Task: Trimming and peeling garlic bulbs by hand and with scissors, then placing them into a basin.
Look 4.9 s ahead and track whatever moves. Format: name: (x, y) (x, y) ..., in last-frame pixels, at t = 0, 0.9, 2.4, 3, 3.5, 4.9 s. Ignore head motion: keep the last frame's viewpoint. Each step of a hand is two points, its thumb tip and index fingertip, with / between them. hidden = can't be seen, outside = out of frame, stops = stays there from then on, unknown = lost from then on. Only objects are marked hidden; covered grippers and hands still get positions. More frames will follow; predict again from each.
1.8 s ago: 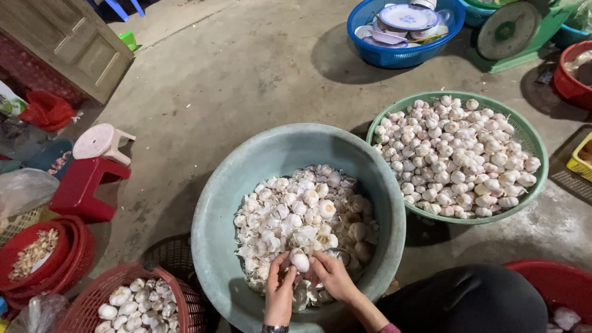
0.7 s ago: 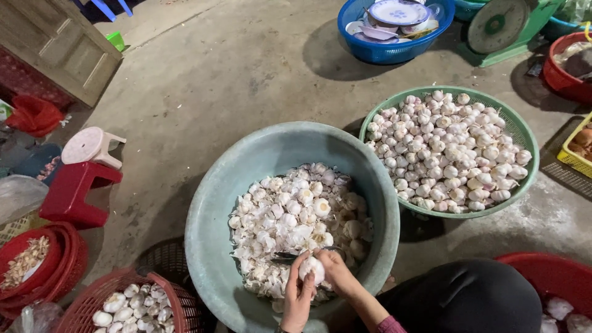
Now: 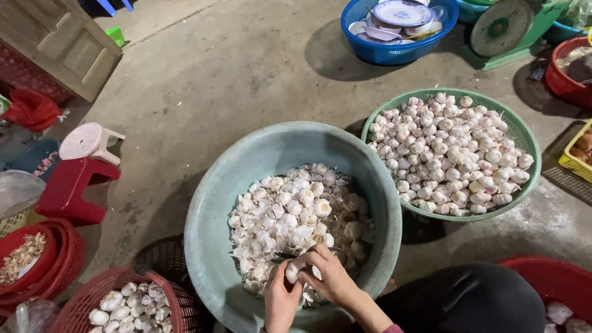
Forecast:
white garlic bulb: (295, 271) (307, 270) (310, 273) (316, 271) (302, 263) (267, 270)
left hand: (301, 282)/(291, 262) (295, 269)/(306, 265) (304, 272)/(304, 256) (307, 278)/(308, 254) (294, 270)/(293, 253) (257, 274)/(262, 263)
right hand: (302, 275)/(298, 263) (310, 262)/(305, 266) (314, 257)/(317, 275) (322, 253)/(317, 269) (309, 264)/(308, 259) (315, 266)/(316, 256)

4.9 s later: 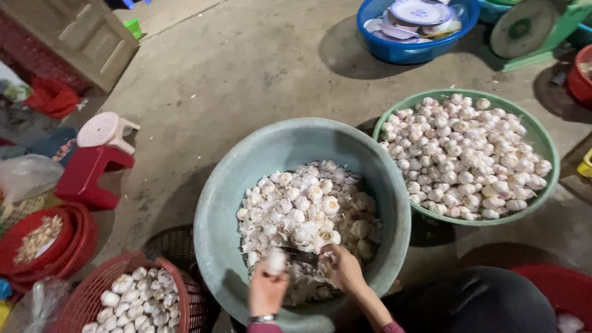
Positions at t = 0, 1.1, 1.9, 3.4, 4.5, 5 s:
white garlic bulb: hidden (263, 237) (306, 257) hidden hidden hidden
white garlic bulb: hidden hidden hidden (304, 213) (318, 247) (323, 253)
left hand: (264, 265)/(269, 255) (270, 241)/(259, 229) (293, 252)/(302, 243) (312, 220)/(303, 204) (310, 260)/(309, 242) (322, 262)/(320, 239)
right hand: (322, 261)/(324, 251) (324, 255)/(322, 250) (316, 257)/(309, 255) (511, 226)/(498, 246) (333, 250)/(324, 232) (336, 249)/(331, 240)

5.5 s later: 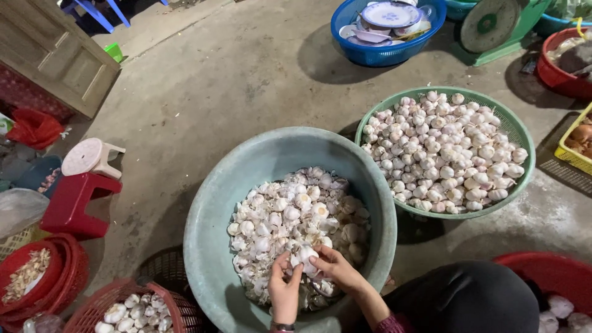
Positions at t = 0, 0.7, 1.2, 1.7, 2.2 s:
white garlic bulb: (307, 260) (307, 274) (312, 267) (306, 262) (312, 266)
left hand: (301, 268)/(293, 256) (290, 263)/(308, 271) (311, 283)/(297, 249) (308, 275)/(303, 251) (313, 272)/(305, 250)
right hand: (312, 260)/(308, 251) (312, 260)/(303, 258) (318, 249)/(311, 254) (315, 259)/(312, 254) (317, 251)/(310, 255)

